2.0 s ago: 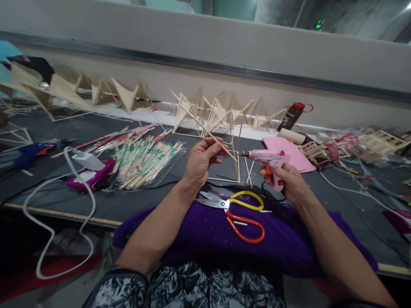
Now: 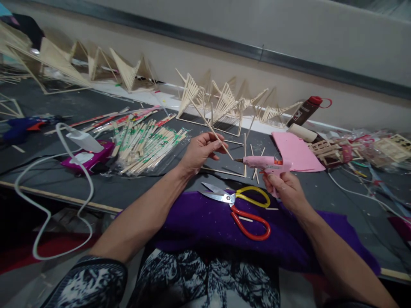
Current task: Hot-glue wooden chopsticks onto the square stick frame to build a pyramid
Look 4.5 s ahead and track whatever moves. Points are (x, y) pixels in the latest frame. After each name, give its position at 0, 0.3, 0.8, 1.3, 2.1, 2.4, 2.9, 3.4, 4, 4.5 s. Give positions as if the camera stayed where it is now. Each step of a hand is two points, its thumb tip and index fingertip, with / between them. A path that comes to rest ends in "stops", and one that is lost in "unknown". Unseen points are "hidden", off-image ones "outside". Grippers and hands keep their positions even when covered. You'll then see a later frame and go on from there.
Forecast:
pink hot glue gun: (270, 166) (269, 163) (285, 154) (282, 155) (270, 166) (271, 166) (271, 166) (270, 167) stops
long wooden chopstick: (211, 129) (210, 126) (220, 132) (220, 132) (208, 129) (208, 129) stops
left hand: (224, 143)/(223, 141) (223, 141)/(222, 140) (233, 151)/(230, 149) (231, 150)/(228, 148) (224, 142)/(221, 141) stops
right hand: (266, 174)/(267, 186) (271, 168)/(261, 172) (286, 176)/(276, 163) (278, 183)/(272, 163) (268, 174)/(259, 175) (269, 173)/(261, 176) (269, 172)/(269, 185) (268, 173)/(271, 187) stops

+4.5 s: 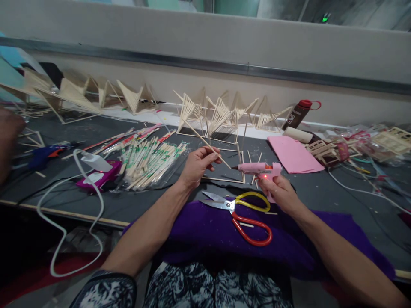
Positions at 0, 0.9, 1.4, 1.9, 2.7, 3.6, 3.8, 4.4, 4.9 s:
right hand: (261, 178)/(267, 192) (261, 179)/(267, 193) (262, 178)/(267, 190) (261, 180)/(266, 192) (259, 180)/(255, 186) (258, 181)/(256, 188) (259, 180)/(255, 186) (259, 181)/(257, 188) (260, 181)/(261, 190)

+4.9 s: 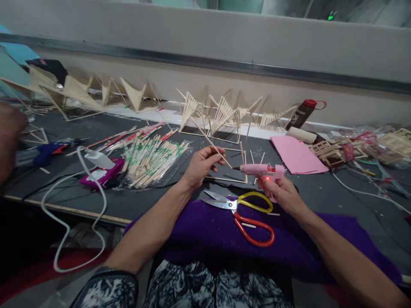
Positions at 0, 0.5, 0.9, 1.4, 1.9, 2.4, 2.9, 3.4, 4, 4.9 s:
pink hot glue gun: (266, 173) (270, 171) (265, 174) (305, 152) (303, 153) (303, 154) (298, 159) (293, 164) stops
long wooden chopstick: (209, 141) (210, 141) (206, 140) (206, 136) (208, 136) (206, 141) (207, 143) (196, 136) (224, 146) (219, 149)
left hand: (223, 156)/(225, 153) (223, 156)/(225, 154) (219, 155)/(219, 150) (220, 154)/(218, 150) (222, 154)/(220, 151) (218, 154)/(217, 150) (212, 156)/(216, 155) (204, 157)/(209, 159) (200, 177)/(203, 175) (200, 177)/(202, 176)
right hand: (263, 181)/(264, 191) (264, 180)/(270, 193) (262, 180)/(259, 187) (300, 153)/(299, 156) (297, 160)/(296, 158) (299, 166)/(298, 161) (287, 163)/(285, 162) (202, 163)/(203, 163) (210, 165)/(211, 168) (207, 168)/(208, 171)

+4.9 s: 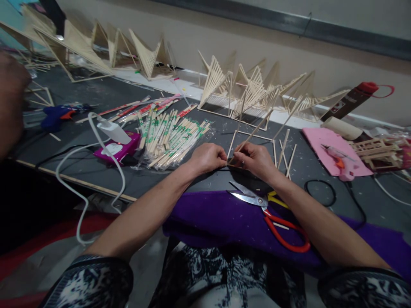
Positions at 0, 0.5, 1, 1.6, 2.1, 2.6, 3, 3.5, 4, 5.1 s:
long wooden chopstick: (252, 133) (251, 134) (249, 134) (247, 135) (244, 135) (242, 133) stops

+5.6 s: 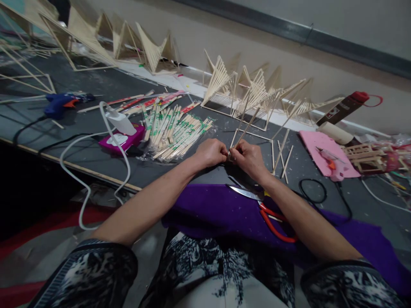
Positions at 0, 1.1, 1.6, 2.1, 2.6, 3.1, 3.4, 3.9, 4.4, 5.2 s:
long wooden chopstick: (245, 130) (244, 130) (244, 130) (245, 130) (240, 131) (243, 130) (240, 132) (239, 128) (240, 128) (236, 128)
left hand: (223, 159)/(225, 158) (223, 158)/(225, 159) (227, 153)/(230, 151) (224, 159)/(228, 157) (226, 159)/(226, 157) (224, 158)/(225, 157) (226, 158)/(226, 157) (226, 158)/(224, 158) (229, 153)/(228, 151) (231, 155)/(227, 152)
right hand: (232, 150)/(234, 155) (231, 151)/(231, 155) (235, 147)/(235, 150) (235, 148)/(235, 152) (236, 159)/(234, 161) (237, 159)/(235, 160) (236, 160)/(234, 160) (235, 159)/(232, 160) (238, 158)/(234, 159) (238, 157)/(234, 158)

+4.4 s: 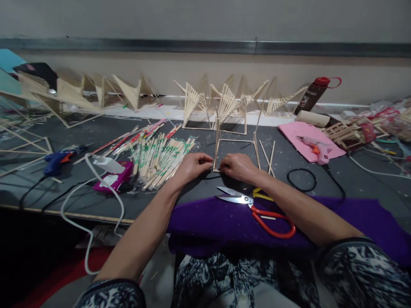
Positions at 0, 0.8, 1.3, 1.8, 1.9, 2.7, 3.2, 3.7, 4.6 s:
short wooden stick: (272, 157) (272, 157) (272, 157) (272, 157) (272, 157) (272, 157) (272, 157) (270, 155) (279, 167)
left hand: (212, 166)/(213, 164) (215, 168)/(212, 166) (214, 170)/(212, 169) (213, 170)/(214, 166) (213, 171)/(214, 167) (216, 162)/(210, 165) (217, 157)/(212, 161) (274, 184)/(265, 190) (275, 178)/(269, 190)
right hand: (223, 169)/(221, 170) (222, 168)/(221, 169) (222, 168)/(221, 169) (222, 169)/(221, 169) (222, 169)/(220, 169) (272, 158)/(267, 162) (316, 141)/(310, 146) (275, 159)/(266, 158) (285, 169)/(275, 167)

